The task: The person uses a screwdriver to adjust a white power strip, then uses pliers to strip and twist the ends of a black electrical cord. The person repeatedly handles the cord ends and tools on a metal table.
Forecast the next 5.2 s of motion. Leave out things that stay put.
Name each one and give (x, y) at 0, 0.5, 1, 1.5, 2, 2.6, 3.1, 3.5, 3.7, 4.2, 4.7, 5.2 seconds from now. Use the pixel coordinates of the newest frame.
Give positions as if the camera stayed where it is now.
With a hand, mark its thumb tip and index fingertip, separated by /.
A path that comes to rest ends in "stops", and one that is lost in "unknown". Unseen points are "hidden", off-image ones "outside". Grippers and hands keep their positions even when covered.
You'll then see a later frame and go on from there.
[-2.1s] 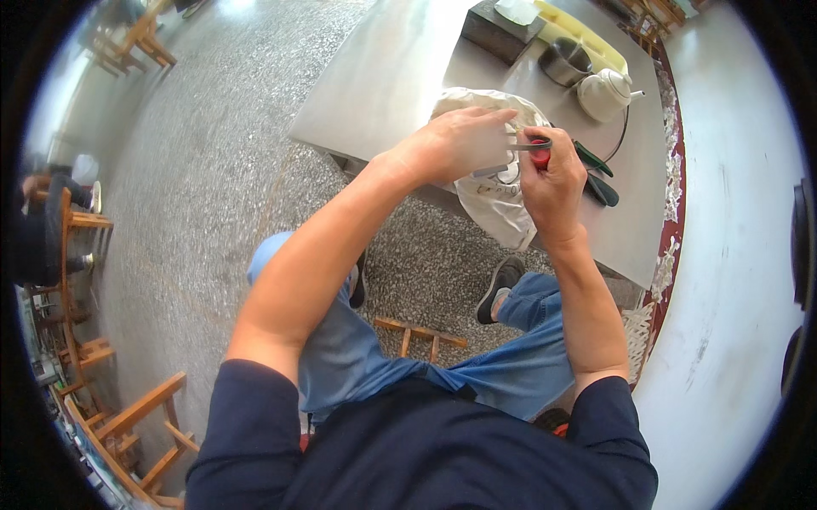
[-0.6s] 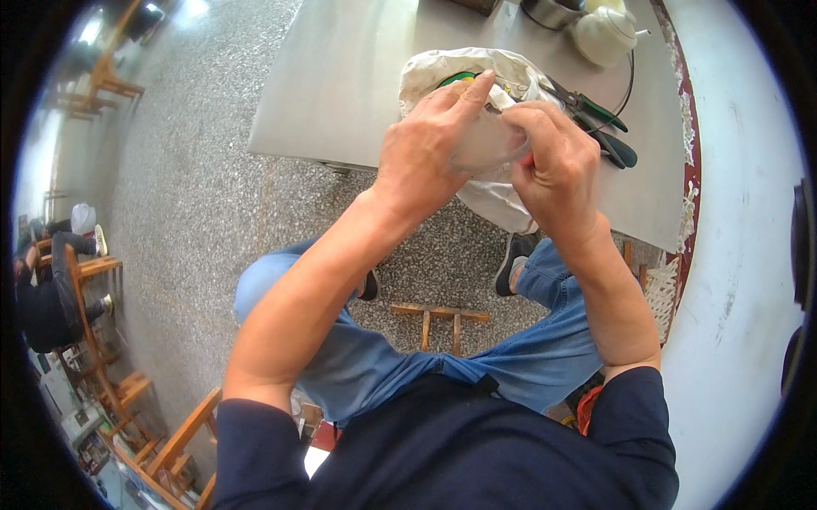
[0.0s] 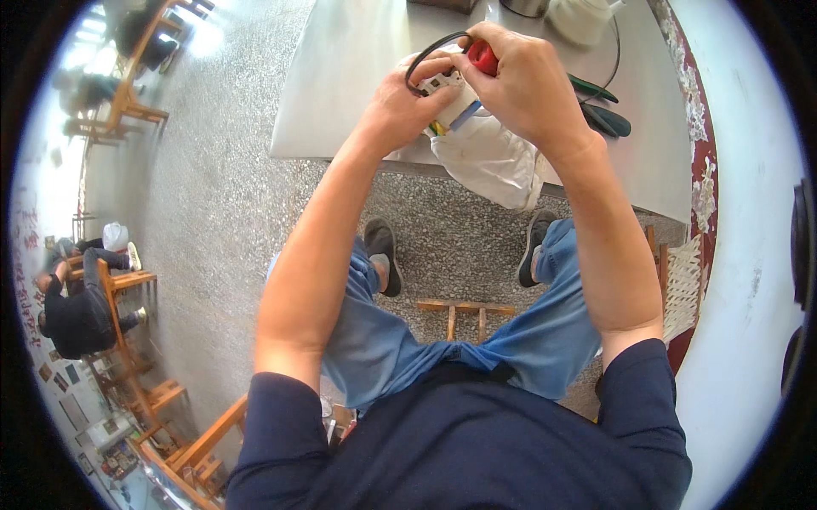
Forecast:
white circuit breaker with blue switches: (452, 97) (454, 101) (441, 96) (406, 81) (405, 82) (410, 85) (410, 86) (415, 91) (411, 88) (412, 89) stops
red-handled screwdriver: (483, 56) (477, 55) (546, 25) (560, 59) (507, 69) (510, 72) (503, 80) (518, 80) (519, 85) (522, 78) (527, 83) (525, 91)
looped black wire: (421, 55) (417, 54) (373, 20) (299, 14) (297, 15) (305, 23) (304, 17) (320, 2) (315, 3) (313, 7) (315, 7) (324, 3)
left hand: (456, 93)/(456, 62) (458, 85)/(455, 63) (434, 56)/(437, 55) (384, 40)/(400, 47) (382, 45)/(399, 51) (390, 46)/(404, 53) (392, 47)/(406, 54) (394, 48)/(408, 57) (391, 49)/(406, 58) (392, 50)/(409, 55) (395, 49)/(409, 53) (401, 52)/(411, 56)
right hand: (463, 56)/(474, 46) (461, 58)/(468, 51) (525, 6)/(517, 14) (584, 43)/(581, 43) (513, 76)/(519, 50) (524, 81)/(525, 55) (514, 92)/(518, 64) (523, 88)/(542, 68) (532, 95)/(546, 84) (533, 77)/(550, 82) (538, 86)/(556, 90) (531, 105)/(551, 87)

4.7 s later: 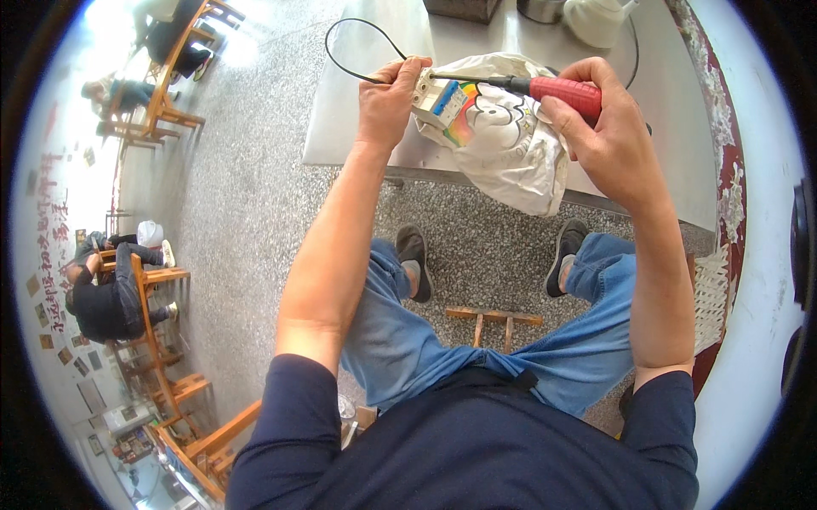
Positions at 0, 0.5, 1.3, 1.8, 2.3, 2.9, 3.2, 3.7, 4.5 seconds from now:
white circuit breaker with blue switches: (438, 98) (440, 99) (431, 93) (420, 100) (415, 110) (407, 122) (403, 120) (422, 112) (420, 115)
red-handled screwdriver: (536, 88) (535, 95) (524, 125) (526, 136) (527, 124) (529, 138) (515, 134) (521, 126) (517, 133)
looped black wire: (337, 23) (345, 19) (349, 13) (357, 26) (357, 9) (350, 7) outside (397, 5) (410, 4)
left hand: (416, 61)/(430, 64) (421, 63)/(432, 66) (382, 47)/(425, 62) (393, 40)/(421, 67) (393, 50)/(416, 79) (385, 48)/(415, 83) (384, 51)/(414, 85) (409, 53)/(420, 87) (412, 65)/(422, 77)
right hand: (544, 90)/(566, 93) (541, 109)/(561, 91) (537, 147)/(521, 112) (532, 155)/(523, 116) (542, 138)/(528, 112) (547, 158)/(525, 124) (542, 159)/(517, 123) (544, 140)/(532, 119) (532, 147)/(525, 117)

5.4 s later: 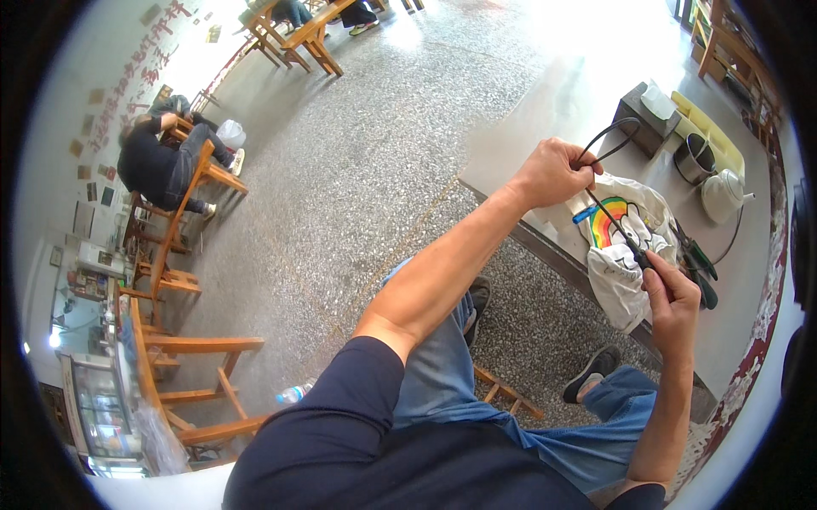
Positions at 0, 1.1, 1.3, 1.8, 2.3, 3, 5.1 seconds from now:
white circuit breaker with blue switches: (581, 205) (577, 213) (577, 213) (578, 213) (585, 197) (594, 215) (545, 355)
red-handled screwdriver: (642, 260) (637, 261) (637, 261) (637, 261) (648, 253) (648, 241) (655, 267)
looped black wire: (628, 121) (631, 133) (632, 132) (632, 131) (612, 105) (632, 124) hidden
right hand: (647, 273)/(649, 254) (641, 277)/(641, 257) (643, 274)/(639, 257) (649, 270)/(639, 259) (662, 259)/(652, 254) (651, 254)/(657, 235) (561, 338)/(558, 351)

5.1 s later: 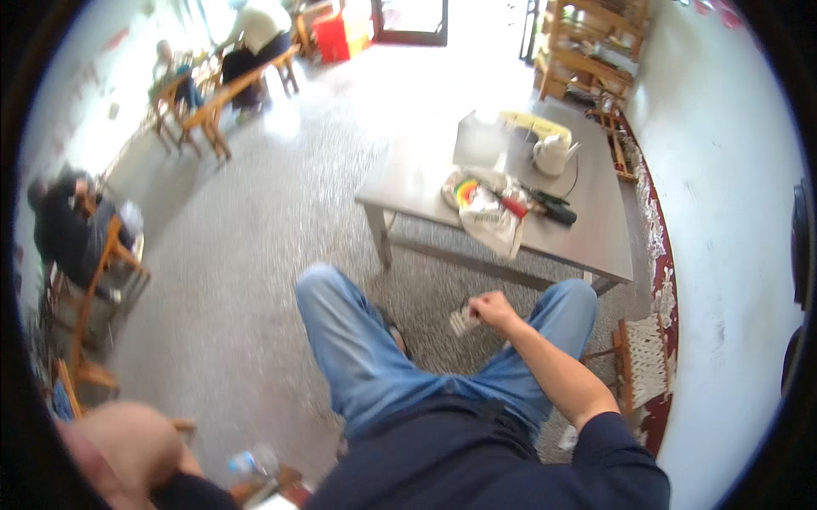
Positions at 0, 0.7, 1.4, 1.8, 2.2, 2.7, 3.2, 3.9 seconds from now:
white circuit breaker with blue switches: (463, 320) (455, 337) (439, 208) (452, 180) (457, 186) (455, 194) stops
looped black wire: hidden (458, 315) (458, 159) (465, 143) (490, 124) (494, 135) (509, 153) (516, 159)
right hand: (470, 301)/(472, 313) (460, 314)/(463, 321) (473, 152)/(475, 166) (485, 136)/(471, 144) (471, 157)/(471, 170) (463, 166)/(467, 186) (468, 177)/(464, 185) (457, 174)/(465, 196)

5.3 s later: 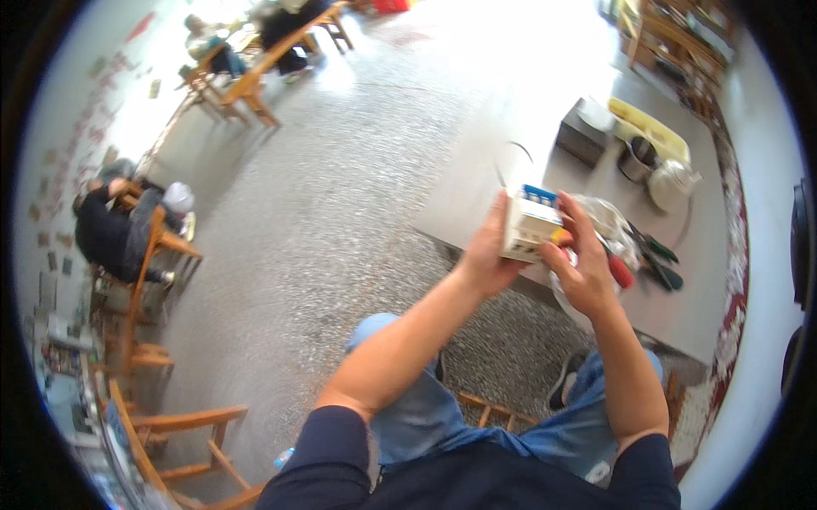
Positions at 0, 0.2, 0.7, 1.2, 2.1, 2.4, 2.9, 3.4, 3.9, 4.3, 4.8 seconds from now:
white circuit breaker with blue switches: (532, 224) (548, 214) (563, 211) (552, 212) (567, 210) (572, 202) (549, 205) (544, 209) (529, 207) (529, 208) (539, 207)
looped black wire: (513, 143) (507, 139) (517, 130) (525, 127) (520, 119) (514, 106) (477, 115) (475, 129) (534, 180) (545, 182) (508, 172)
left hand: (502, 192)/(546, 199) (526, 189)/(558, 201) (538, 188)/(575, 199) (517, 183)/(565, 197) (533, 193)/(576, 195) (553, 197)/(566, 191) (547, 193)/(549, 189) (537, 191)/(551, 193) (497, 185)/(546, 198) (504, 190)/(555, 201) (499, 187)/(549, 197)
right hand: (542, 245)/(562, 194) (536, 240)/(562, 193) (555, 231)/(561, 212) (558, 238)/(563, 198) (545, 242)/(565, 203) (562, 233)/(577, 203) (553, 242)/(573, 187) (574, 212)/(563, 197) (560, 217)/(557, 197) (560, 218)/(558, 194) (560, 215)/(562, 190)

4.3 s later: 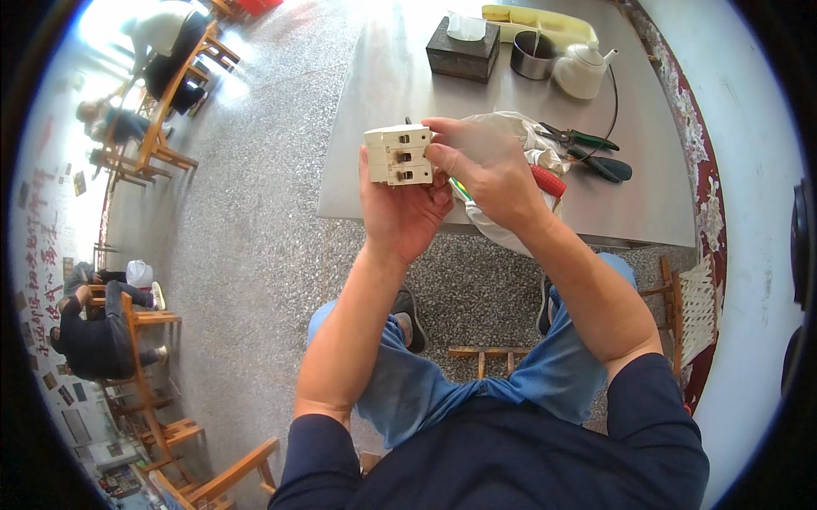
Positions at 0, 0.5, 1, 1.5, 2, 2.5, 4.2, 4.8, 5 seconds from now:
white circuit breaker with blue switches: (400, 154) (412, 149) (411, 148) (404, 148) (402, 147) (447, 134) (457, 159) (434, 162) (431, 163)
red-handled screwdriver: (543, 178) (543, 178) (543, 178) (543, 178) (543, 178) (543, 178) (535, 165) (566, 140) (577, 126)
looped black wire: (407, 120) (362, 128) (299, 150) (289, 157) (287, 160) (318, 161) (356, 138) (332, 143) (326, 143)
left hand: (372, 146)/(433, 134) (361, 147)/(426, 132) (382, 149)/(419, 142) (380, 149)/(415, 145) (381, 145)/(417, 147) (440, 154)/(449, 148) (444, 145)/(458, 146) (420, 148)/(433, 149) (416, 151)/(427, 152)
right hand: (431, 153)/(425, 126) (432, 149)/(431, 121) (453, 127)/(435, 121) (447, 133)/(429, 125) (443, 144)/(429, 127) (460, 131)/(468, 103) (553, 178)/(548, 163) (584, 166)/(584, 154) (590, 155)/(592, 147)

